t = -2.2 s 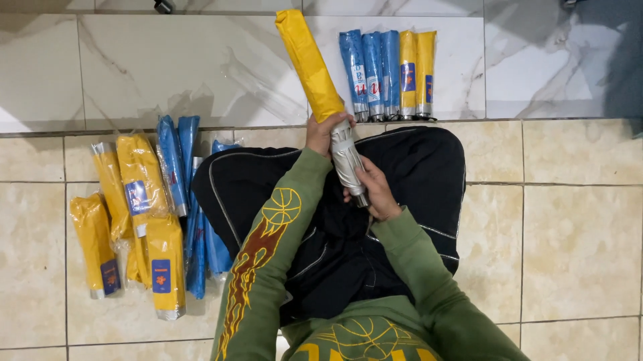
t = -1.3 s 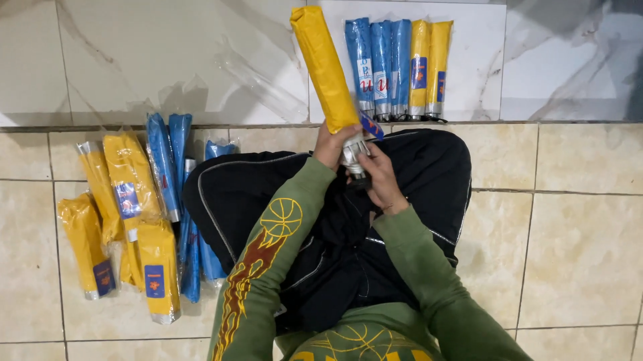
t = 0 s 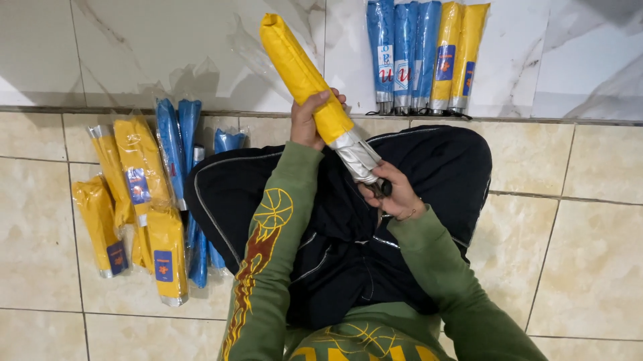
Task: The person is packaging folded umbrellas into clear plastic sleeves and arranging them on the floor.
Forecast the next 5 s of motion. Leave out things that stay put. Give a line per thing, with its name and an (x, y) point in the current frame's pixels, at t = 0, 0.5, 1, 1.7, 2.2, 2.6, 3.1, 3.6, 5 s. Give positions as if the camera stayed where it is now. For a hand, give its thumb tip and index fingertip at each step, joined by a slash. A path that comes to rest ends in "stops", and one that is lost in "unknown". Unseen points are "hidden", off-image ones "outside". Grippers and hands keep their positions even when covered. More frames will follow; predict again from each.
folded umbrella with yellow cover: (318, 102) (314, 102) (311, 97) (327, 100) (322, 99) (323, 95) (321, 97) (334, 94) (332, 95)
left hand: (332, 93)/(323, 85) (331, 91)/(318, 86) (333, 88)/(317, 85) (356, 108)/(338, 101) (359, 111)/(336, 104) (358, 106)/(339, 102) (357, 104)/(338, 99) (366, 113)/(345, 103) (360, 105)/(345, 102)
right hand: (374, 170)/(363, 160) (360, 167)/(351, 148) (353, 168)/(362, 145) (346, 159)/(371, 140) (363, 148)/(377, 137) (359, 151)/(376, 142) (363, 148)/(371, 137) (369, 144)/(371, 146) (349, 161)/(368, 138)

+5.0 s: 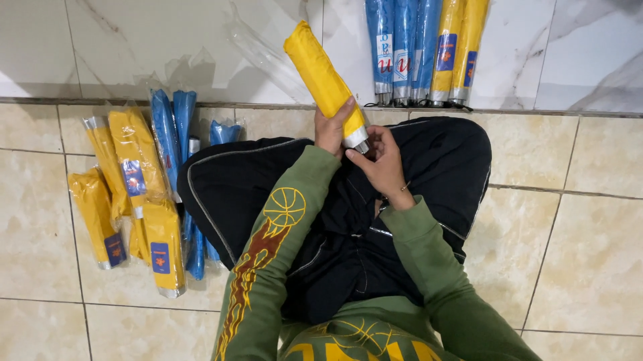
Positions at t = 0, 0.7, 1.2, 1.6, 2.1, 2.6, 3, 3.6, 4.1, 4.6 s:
folded umbrella with yellow cover: (328, 86) (355, 94) stops
left hand: (356, 96)/(342, 93) (377, 113)/(368, 105) stops
right hand: (345, 153)/(364, 130) (381, 122)/(374, 119) (379, 124)/(380, 122) (377, 123)/(375, 122) stops

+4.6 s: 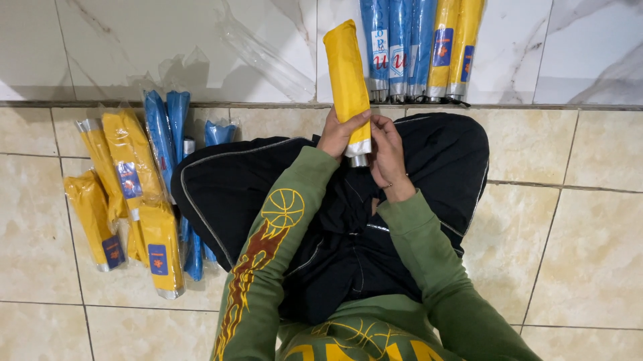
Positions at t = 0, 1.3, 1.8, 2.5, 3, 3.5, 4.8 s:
folded umbrella with yellow cover: (350, 92) (350, 93) (350, 92) (350, 92) (350, 92) (332, 87) (319, 95)
left hand: (374, 111)/(362, 101) (375, 111)/(362, 101) (375, 112)/(363, 100) (375, 111)/(362, 100) (376, 114)/(362, 102) (357, 100)/(346, 97) (326, 79)/(321, 79)
right hand: (372, 120)/(369, 119) (372, 121)/(370, 119) (371, 121)/(370, 119) (371, 121)/(369, 119) (370, 122)/(370, 118) (344, 149)/(362, 112) (362, 113)/(370, 96)

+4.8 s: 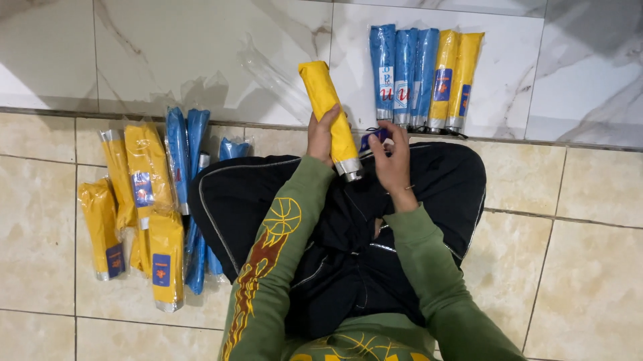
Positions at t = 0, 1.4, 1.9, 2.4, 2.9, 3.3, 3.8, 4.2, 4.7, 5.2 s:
folded umbrella with yellow cover: (332, 119) (351, 128) (344, 125) (360, 123) (358, 108) (361, 108) (382, 172) (381, 186) (363, 181) (378, 189)
clear plastic sleeve: (277, 84) (277, 84) (277, 84) (277, 84) (282, 81) (295, 69) (289, 97) (300, 111) (305, 95) (295, 98)
left hand: (340, 105)/(334, 106) (367, 122)/(355, 114) (364, 119)/(352, 112) (363, 107)/(349, 105) (304, 80)/(271, 100) (310, 85)/(288, 88) (312, 102)/(297, 99) (316, 121)/(308, 108) (324, 126)/(330, 111) (326, 124)/(325, 110)
right hand: (371, 138)/(379, 123) (371, 133)/(366, 121) (368, 132)/(365, 118) (352, 139)/(359, 102) (345, 117)/(353, 104) (347, 118)/(351, 113) (371, 195)/(362, 161) (370, 209)/(362, 171) (352, 205)/(349, 180) (361, 214)/(365, 180)

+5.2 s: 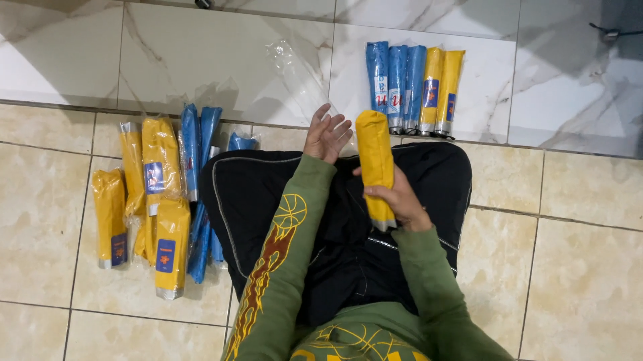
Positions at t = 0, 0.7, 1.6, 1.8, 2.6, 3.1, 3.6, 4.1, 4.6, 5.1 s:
folded umbrella with yellow cover: (377, 168) (380, 170) (400, 129) (401, 128) (385, 130) (398, 141) (394, 194) (395, 183) (382, 166) (367, 156)
clear plastic sleeve: (303, 88) (291, 85) (320, 82) (333, 86) (351, 112) (338, 116) (332, 110) (333, 93) (330, 80) (328, 84)
left hand: (329, 116)/(328, 106) (329, 117)/(332, 105) (357, 127)/(361, 134) (361, 129)/(363, 136) (350, 111)/(323, 116) (342, 111)/(323, 111) (341, 112)/(318, 110) (350, 121)/(330, 105) (357, 127)/(338, 110) (346, 124)/(343, 118)
right hand: (362, 190)/(365, 162) (383, 183)/(385, 155) (368, 142)/(393, 131) (367, 143)/(388, 131) (365, 148)/(383, 133) (377, 156)/(393, 137) (393, 204)/(394, 177) (395, 190)/(398, 164) (381, 178)/(388, 152) (357, 174)/(381, 139)

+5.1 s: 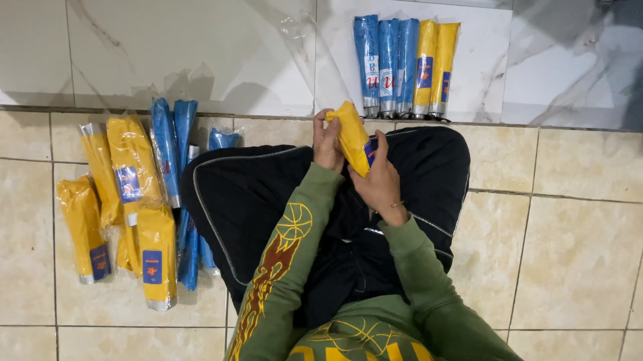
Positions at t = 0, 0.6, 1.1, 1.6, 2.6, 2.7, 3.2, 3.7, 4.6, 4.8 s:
folded umbrella with yellow cover: (363, 151) (346, 150) (347, 141) (332, 122) (338, 109) (336, 108) (367, 122) (373, 116) (493, 57) (480, 62)
clear plastic sleeve: (318, 75) (305, 90) (320, 96) (323, 107) (335, 103) (334, 103) (367, 116) (374, 110) (494, 52) (481, 57)
left hand: (339, 117)/(334, 109) (347, 119)/(332, 117) (355, 122)/(344, 121) (354, 121)/(345, 119) (352, 124)/(349, 125) (354, 122)/(351, 124) (385, 151)/(374, 148) (384, 179)/(367, 135) (489, 82)/(466, 65) (506, 92)/(474, 71)
right hand: (353, 171)/(378, 132) (356, 195)/(363, 163) (357, 183)/(364, 158) (346, 169)/(353, 141) (354, 131)/(364, 114) (362, 123)/(363, 110) (363, 117)/(371, 107) (359, 117)/(372, 103) (474, 71)/(502, 51) (460, 77)/(483, 63)

